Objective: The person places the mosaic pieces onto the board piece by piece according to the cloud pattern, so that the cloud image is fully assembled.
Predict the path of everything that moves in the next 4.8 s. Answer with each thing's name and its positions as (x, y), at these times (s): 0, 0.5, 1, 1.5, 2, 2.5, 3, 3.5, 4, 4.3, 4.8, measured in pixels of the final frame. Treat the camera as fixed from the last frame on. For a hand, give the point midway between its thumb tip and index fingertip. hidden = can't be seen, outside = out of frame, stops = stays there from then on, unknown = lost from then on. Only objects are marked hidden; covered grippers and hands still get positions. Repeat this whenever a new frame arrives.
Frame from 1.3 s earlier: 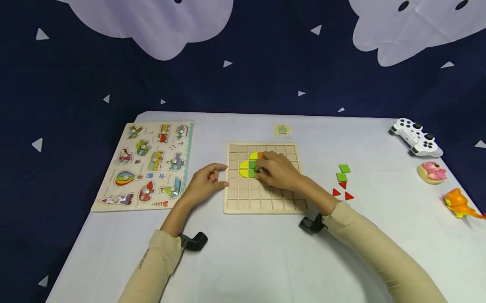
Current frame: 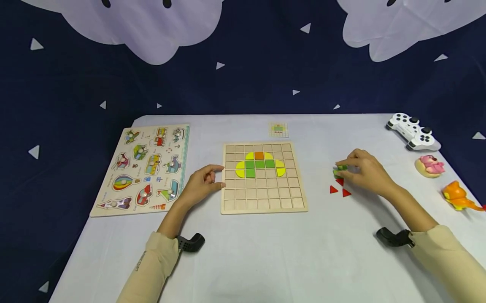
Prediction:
green square tile: (338, 173) (338, 174) (335, 173) (314, 170) (282, 171) (264, 172) stops
right hand: (338, 171) (341, 175) (337, 176) (316, 173) (284, 173) (266, 174) (261, 176) (269, 170) (311, 163) (332, 162) (347, 166)

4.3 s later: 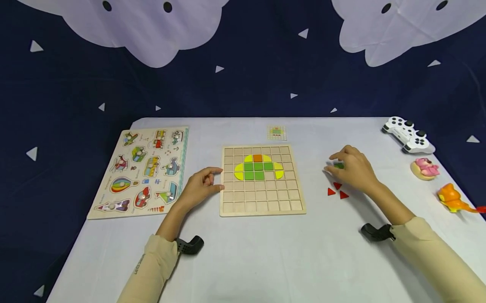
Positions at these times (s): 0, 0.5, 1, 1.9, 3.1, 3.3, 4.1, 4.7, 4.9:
green square tile: (339, 166) (339, 166) (330, 166) (288, 170) (268, 174) stops
right hand: (329, 164) (344, 168) (335, 168) (291, 173) (272, 176) (272, 176) (311, 172) (331, 190) (332, 192)

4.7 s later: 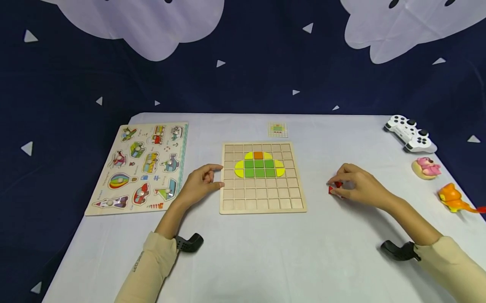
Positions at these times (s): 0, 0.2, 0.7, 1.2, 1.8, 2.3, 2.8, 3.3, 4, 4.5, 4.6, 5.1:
red triangle tile: (331, 190) (331, 189) (329, 189) (309, 181) (280, 179) (261, 181) (251, 182) stops
right hand: (332, 189) (333, 191) (331, 190) (312, 183) (282, 182) (261, 185) (251, 185) (249, 186) (276, 180) (323, 177) (329, 178) (336, 182)

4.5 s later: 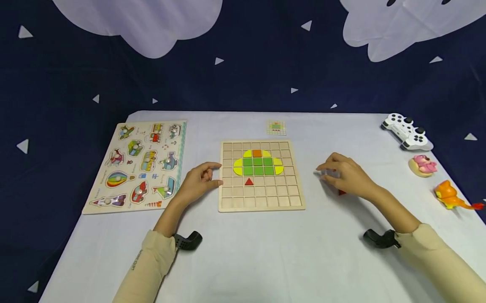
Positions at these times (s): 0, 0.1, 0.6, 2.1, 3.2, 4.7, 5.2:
red triangle tile: (336, 180) (336, 180) (335, 179) (304, 175) (260, 180) stops
right hand: (321, 175) (328, 176) (334, 180) (306, 178) (261, 183) (272, 180) (313, 180)

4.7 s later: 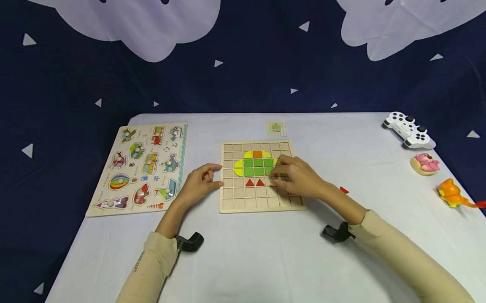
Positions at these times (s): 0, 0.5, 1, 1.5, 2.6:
right hand: (272, 181) (314, 180) (340, 188) (344, 192) unknown

